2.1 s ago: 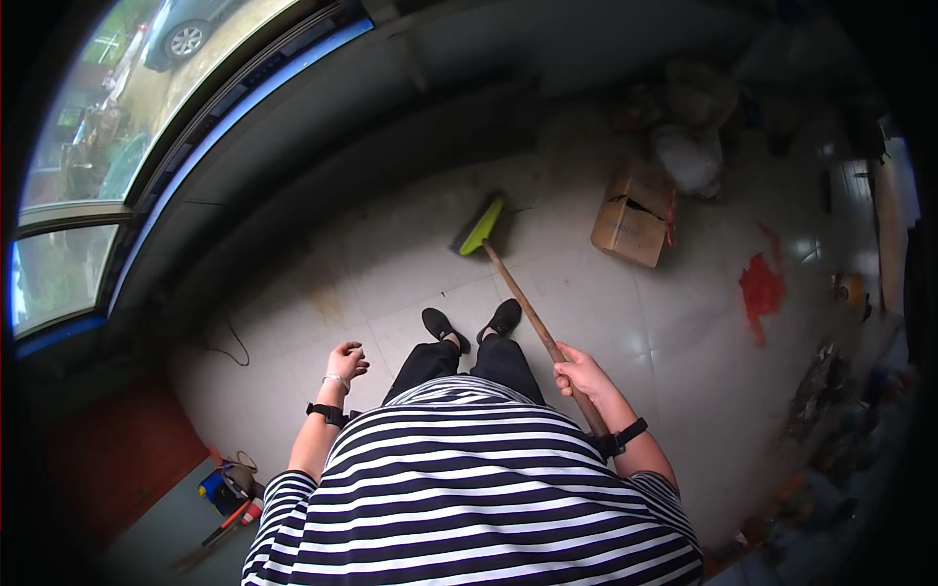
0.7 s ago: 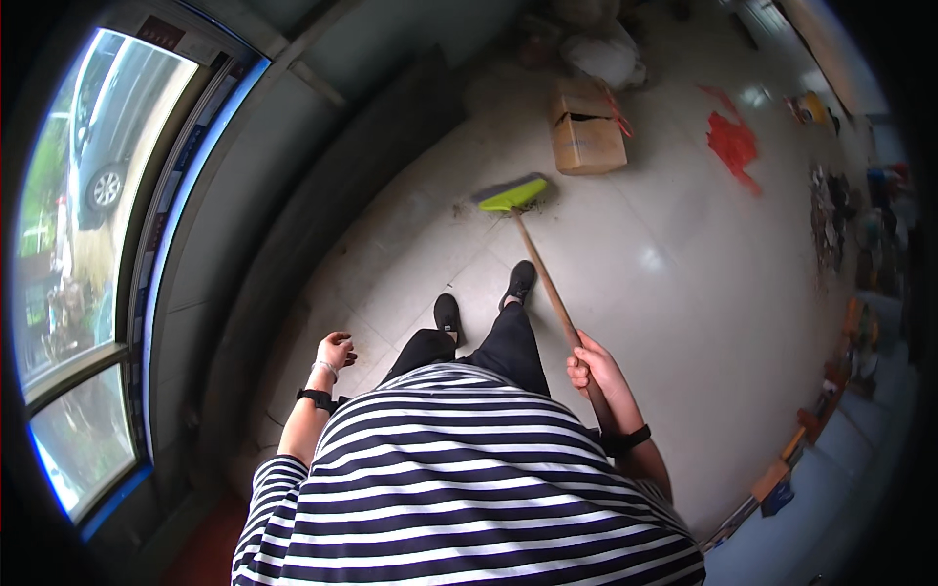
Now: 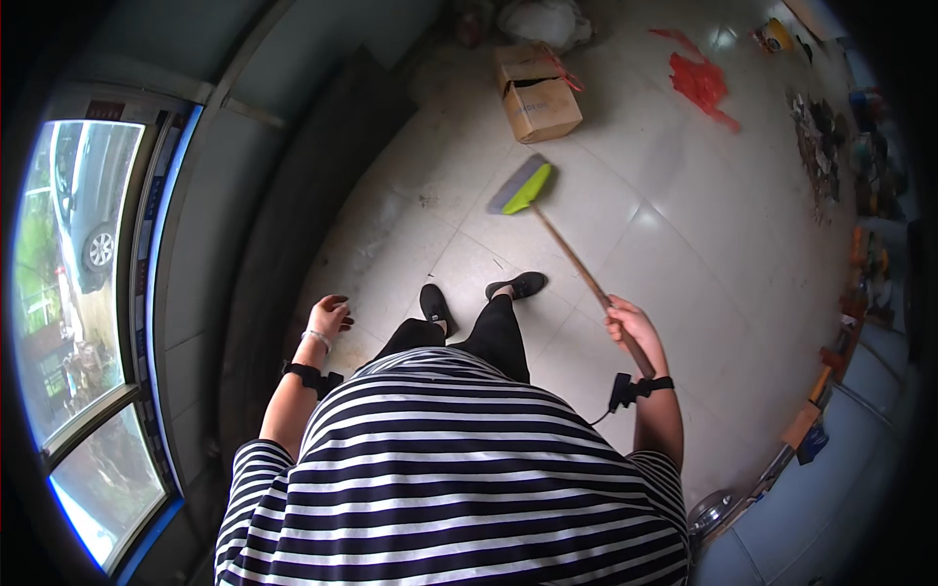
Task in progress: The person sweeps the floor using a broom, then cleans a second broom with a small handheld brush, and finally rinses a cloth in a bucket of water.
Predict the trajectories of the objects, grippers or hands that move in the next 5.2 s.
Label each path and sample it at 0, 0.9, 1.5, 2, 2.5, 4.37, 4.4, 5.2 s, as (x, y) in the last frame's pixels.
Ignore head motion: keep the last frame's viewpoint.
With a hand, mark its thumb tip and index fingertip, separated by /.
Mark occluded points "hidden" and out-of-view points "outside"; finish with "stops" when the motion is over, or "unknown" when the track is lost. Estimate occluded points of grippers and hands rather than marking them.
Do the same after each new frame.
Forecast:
green broom with wooden handle: (561, 246) (637, 252) (685, 296) (579, 288) (737, 216) (652, 203) (655, 203) (723, 296)
left hand: (346, 303)/(348, 295) (418, 273)/(418, 267) (446, 172)/(444, 174) (520, 88)/(516, 89) (525, 87)/(524, 89) (396, 217)/(391, 216) (397, 211)/(392, 210) (685, 96)/(677, 100)
right hand: (610, 306)/(609, 292) (676, 318)/(670, 303) (653, 401)/(652, 396) (602, 310)/(602, 308) (715, 271)/(714, 257) (648, 270)/(631, 267) (648, 268)/(631, 264) (722, 313)/(719, 306)

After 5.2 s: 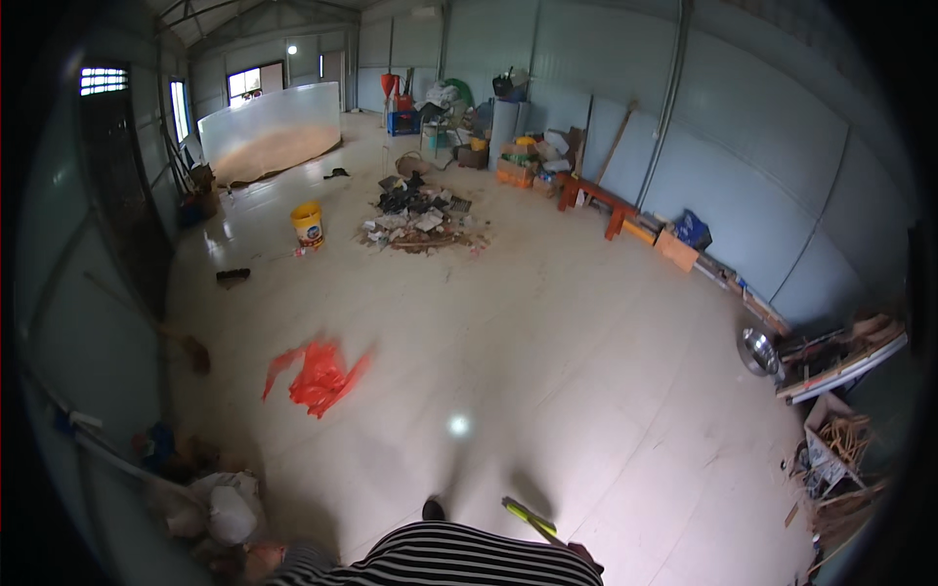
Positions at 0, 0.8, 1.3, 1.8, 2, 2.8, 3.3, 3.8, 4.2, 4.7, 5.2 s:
green broom with wooden handle: (539, 529) (562, 490) (566, 478) (451, 381) (454, 334) (469, 312) (429, 310) (455, 346) (426, 273) (324, 337) (392, 258)
red plastic bag: (319, 377) (319, 377) (319, 377) (319, 377) (319, 377) (319, 377) (319, 377) (319, 377) (319, 377) (319, 377) (376, 267)
left hand: (321, 466)/(326, 469) (326, 439)/(326, 447) (311, 579)/(316, 584) (270, 489)/(268, 490) (252, 475)/(251, 475) (354, 472)/(351, 472) (401, 463)/(397, 467) (421, 474)/(417, 479) (407, 452)/(404, 456) (329, 429)/(327, 432) (331, 436)/(332, 440)
right hand: (557, 533)/(548, 538) (584, 497)/(581, 499) (581, 470)/(580, 474) (453, 353)/(453, 354) (471, 331)/(475, 336) (474, 300)/(476, 300) (491, 317)/(498, 317) (484, 322)/(487, 318) (459, 281)/(460, 281) (353, 322)/(358, 319) (406, 265)/(407, 265)

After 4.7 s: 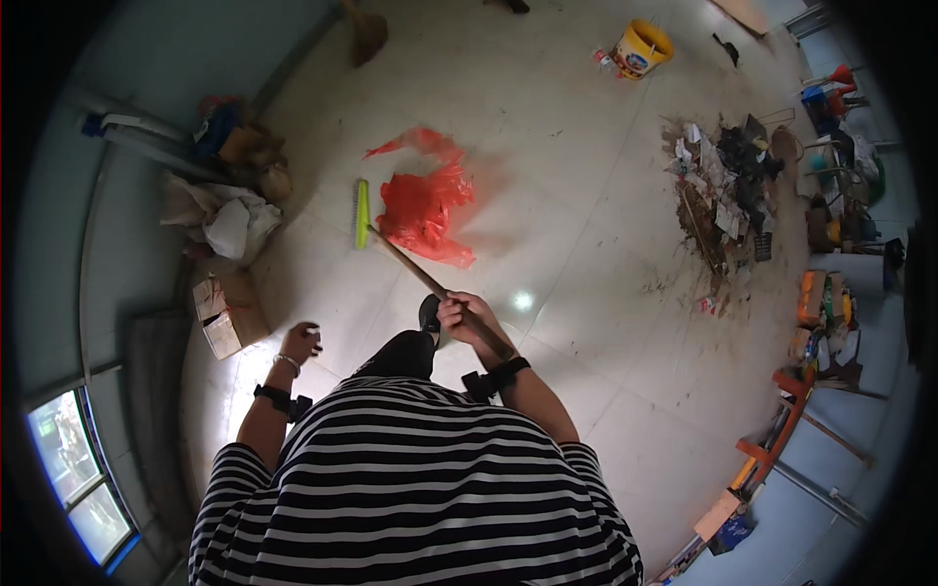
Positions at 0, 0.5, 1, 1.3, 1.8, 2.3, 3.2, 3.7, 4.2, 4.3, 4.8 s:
green broom with wooden handle: (410, 265) (629, 263) (529, 295) (630, 280) (594, 199) (392, 146) (473, 103) (332, 122) (571, 102) (627, 128) (619, 78)
red plastic bag: (422, 208) (624, 206) (491, 214) (571, 228) (553, 146) (321, 152) (308, 137) (328, 132) (538, 102) (593, 126) (686, 185)
small red plastic scrap: hidden (527, 170) (566, 147) (566, 147) (566, 147) (566, 147) (566, 147) (566, 147) hidden hidden hidden
left hand: (317, 333)/(318, 326) (321, 329)/(322, 326) (344, 320)/(344, 316) (371, 314)/(371, 309) (332, 279)/(335, 280) (285, 278)/(286, 275) (331, 242)/(332, 243) (288, 369)/(288, 369) (299, 215)/(300, 217) (329, 167)/(329, 169) (358, 153)/(355, 157)
right hand: (462, 292)/(469, 301) (622, 297)/(622, 302) (585, 337)/(589, 344) (662, 313)/(666, 319) (647, 240)/(652, 250) (449, 145)/(452, 149) (571, 148)/(581, 157) (350, 119)/(354, 119) (619, 128)/(621, 131) (657, 150)/(657, 151) (655, 125)/(660, 128)

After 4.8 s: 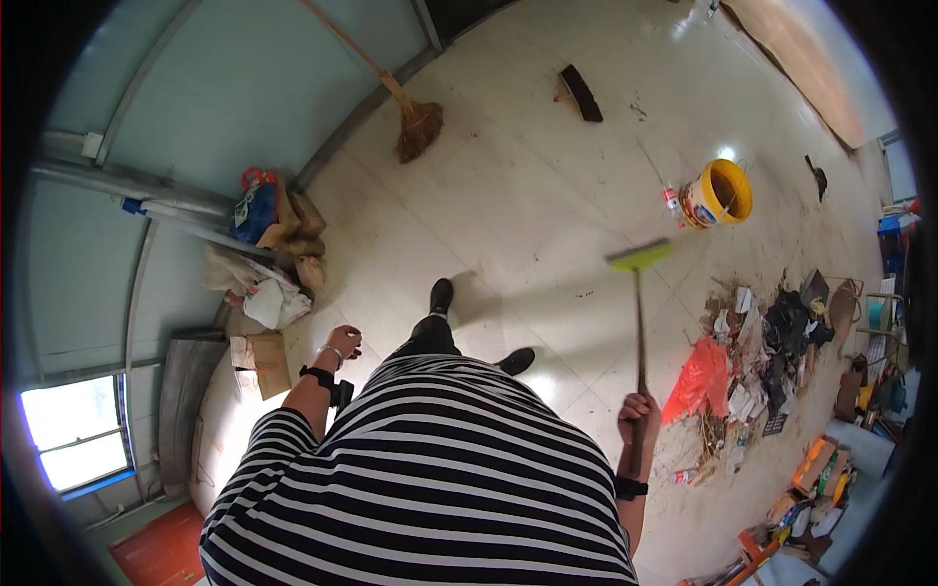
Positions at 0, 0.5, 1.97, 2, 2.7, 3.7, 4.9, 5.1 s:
green broom with wooden handle: (640, 315) (489, 172) (738, 304) (739, 309) (565, 444) (740, 440) (773, 418) (770, 423)
left hand: (360, 332)/(360, 330) (346, 245)/(349, 244) (552, 115)/(547, 115) (552, 115)/(548, 114) (755, 183)/(754, 185) (742, 233)/(738, 229) (718, 204)/(714, 205) (715, 191)/(711, 193)
right hand: (649, 388)/(648, 399) (520, 188)/(524, 194) (716, 324)/(714, 328) (712, 321)/(711, 328) (563, 431)/(563, 425) (708, 436)/(701, 436) (755, 425)/(754, 428) (750, 425)/(750, 429)

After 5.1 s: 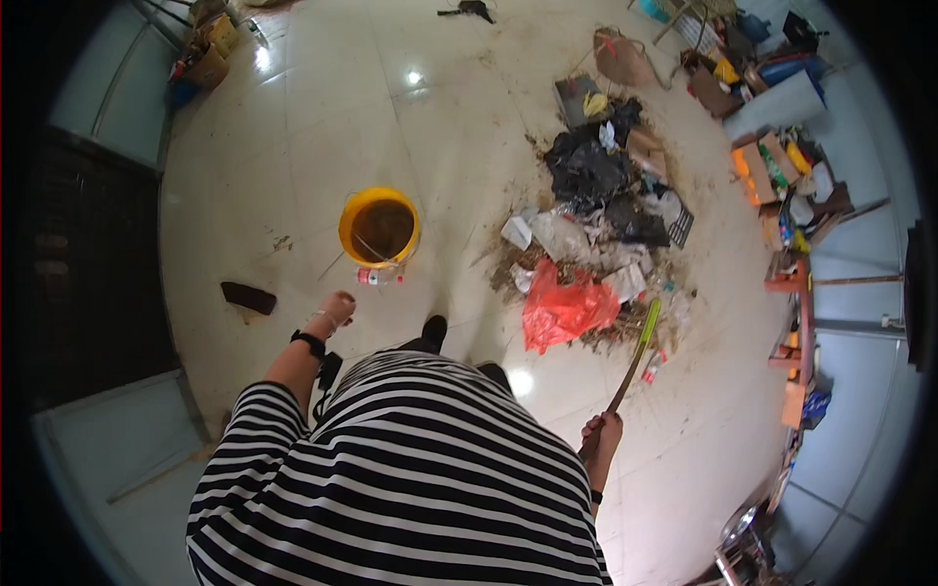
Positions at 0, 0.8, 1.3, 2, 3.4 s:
green broom with wooden handle: (630, 374) (538, 239) (314, 229) (215, 347) (317, 441)
left hand: (352, 300)/(354, 299) (370, 377)/(366, 370) (338, 436)/(343, 435) (328, 481)/(332, 479) (274, 402)/(276, 403)
right hand: (605, 409)/(607, 412) (594, 317)/(590, 314) (417, 279)/(409, 277) (235, 332)/(238, 328) (266, 329)/(267, 323)

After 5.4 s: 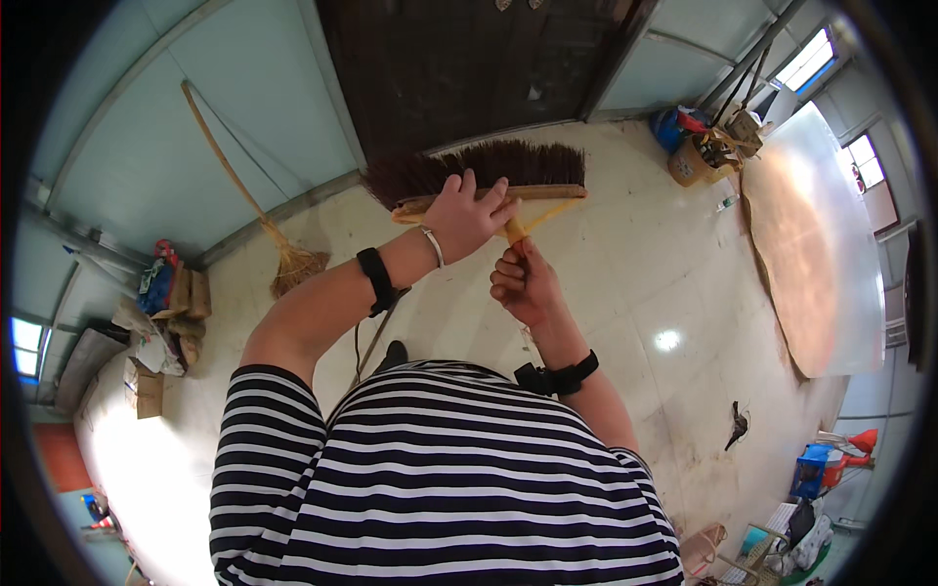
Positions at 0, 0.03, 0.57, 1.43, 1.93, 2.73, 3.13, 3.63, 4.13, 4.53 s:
wooden broom head with dark bristles: (491, 185) (490, 185) (435, 166) (428, 192) (461, 179) (588, 219) (611, 311) (615, 357) (566, 386) (592, 420)
left hand: (488, 212)/(514, 196) (487, 214)/(514, 197) (425, 194)/(456, 167) (442, 211)/(462, 188) (451, 212)/(476, 197) (573, 239)/(604, 242) (606, 319)/(625, 337) (607, 384)/(623, 402) (575, 426)/(585, 439) (609, 466)/(625, 480)
right hand: (528, 233)/(517, 256) (528, 235)/(517, 257) (523, 254)/(514, 269) (486, 214)/(473, 234) (487, 231)/(478, 249) (581, 271)/(573, 287) (599, 347)/(583, 358) (585, 402)/(577, 416) (574, 454)/(579, 468) (619, 489)/(618, 505)

